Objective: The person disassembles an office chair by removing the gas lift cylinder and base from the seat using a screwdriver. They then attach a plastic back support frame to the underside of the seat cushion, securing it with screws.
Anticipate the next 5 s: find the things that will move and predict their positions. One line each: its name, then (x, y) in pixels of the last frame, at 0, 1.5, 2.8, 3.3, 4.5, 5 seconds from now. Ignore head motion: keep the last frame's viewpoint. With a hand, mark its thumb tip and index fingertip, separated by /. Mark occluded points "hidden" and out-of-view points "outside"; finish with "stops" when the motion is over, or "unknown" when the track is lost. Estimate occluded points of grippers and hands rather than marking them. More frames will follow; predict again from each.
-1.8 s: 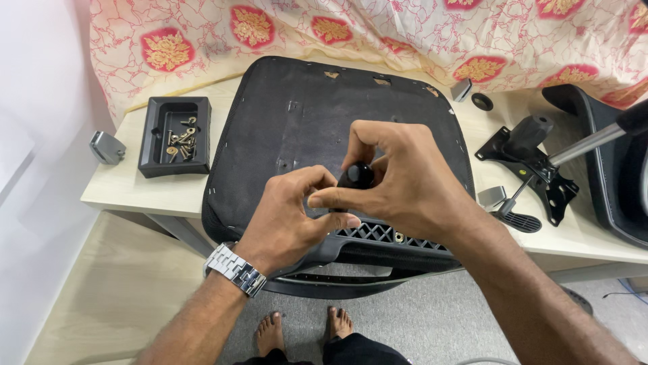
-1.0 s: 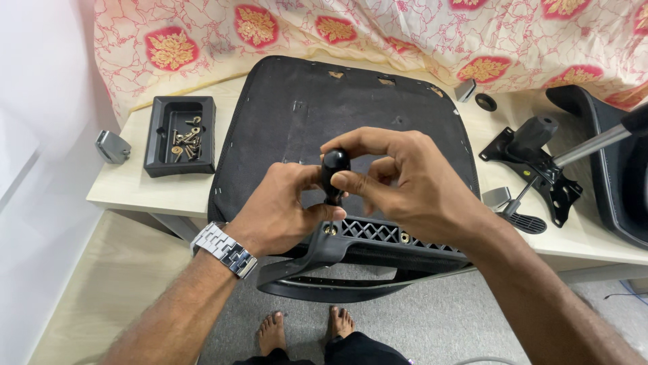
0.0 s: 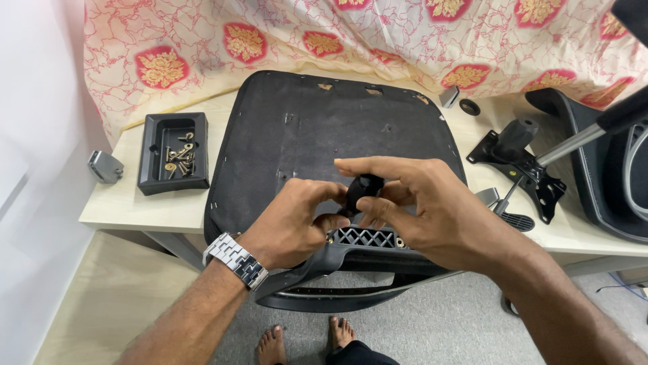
black-handled screwdriver: (355, 199) (344, 205) (359, 198) (342, 201) (354, 202) (343, 206)
left hand: (350, 224)/(358, 206) (295, 261)/(284, 207) stops
right hand: (354, 209)/(335, 166) (349, 208)/(388, 195) (362, 204)/(382, 179) (362, 207)/(349, 185) (351, 203)/(374, 182) (361, 218)/(360, 195)

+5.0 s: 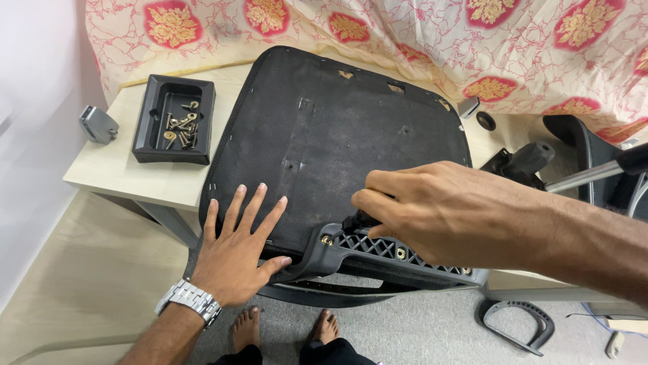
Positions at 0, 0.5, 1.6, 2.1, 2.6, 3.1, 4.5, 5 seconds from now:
black-handled screwdriver: (356, 222) (350, 221) (403, 256) (431, 230) (405, 232) (387, 223) (423, 209) (427, 218)
brass screw: hidden hidden hidden hidden hidden (181, 136) (358, 218) (399, 246)
left hand: (288, 261)/(285, 201) (289, 260)/(286, 201) (274, 253)/(271, 212) (187, 147)/(184, 146) (181, 151)/(180, 146) (176, 147)/(177, 141) (354, 211)/(362, 214) (402, 237)/(402, 242)
right hand: (375, 239)/(376, 213) (366, 235)/(384, 218) (428, 260)/(433, 280) (447, 241)/(416, 264) (421, 240)/(397, 264) (401, 228)/(382, 259) (400, 231)/(412, 246) (412, 241)/(395, 245)

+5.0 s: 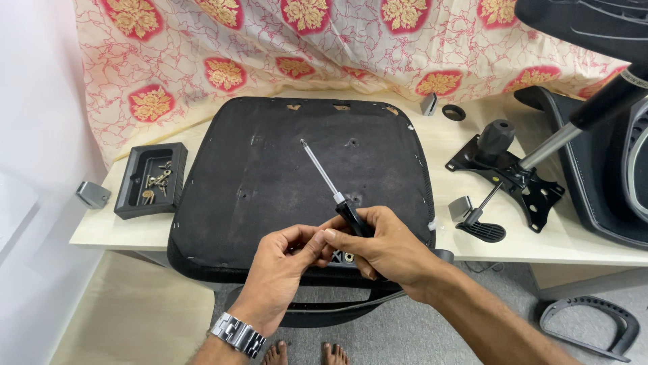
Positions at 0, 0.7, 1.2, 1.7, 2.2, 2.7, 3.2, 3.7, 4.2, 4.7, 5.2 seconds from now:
black-handled screwdriver: (344, 208) (358, 201) (372, 226) (362, 224) (352, 228) (350, 241) (349, 246) (352, 242) (351, 233) (379, 202) (385, 222)
brass screw: (324, 241) (356, 248) (358, 254) (356, 254) hidden hidden hidden hidden hidden (358, 251) (357, 251)
left hand: (325, 231)/(336, 237) (306, 284)/(303, 227) (329, 276)/(326, 237) (327, 287)/(328, 238) (327, 286)/(327, 238) (328, 282)/(328, 236) (329, 282)/(328, 234) (330, 281)/(328, 235) (332, 280)/(328, 229) (331, 281)/(328, 233) (330, 281)/(328, 235)
right hand: (325, 233)/(322, 241) (354, 228)/(356, 233) (366, 254)/(370, 259) (359, 252)/(367, 258) (353, 254)/(362, 254) (355, 258)/(363, 255) (357, 260)/(364, 256) (354, 260)/(360, 251) (349, 248)/(367, 241) (405, 215)/(395, 198) (401, 235)/(394, 224)

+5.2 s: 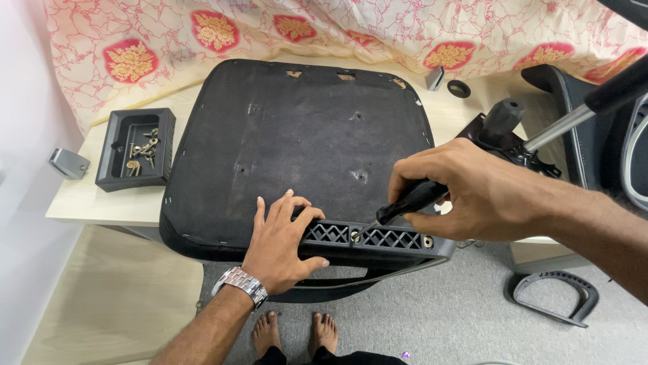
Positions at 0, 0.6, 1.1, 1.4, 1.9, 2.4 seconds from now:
black-handled screwdriver: (393, 210) (390, 209) (361, 209) (344, 208) (357, 209) (369, 206)
left hand: (327, 267)/(324, 219) (326, 267)/(324, 219) (324, 270)/(321, 219) (358, 240)/(342, 220) (372, 243)/(370, 219) (368, 234)/(366, 215)
right hand: (410, 224)/(403, 212) (404, 226)/(393, 210) (327, 233)/(360, 211) (309, 214)/(343, 189) (356, 228)/(351, 200) (364, 223)/(366, 204)

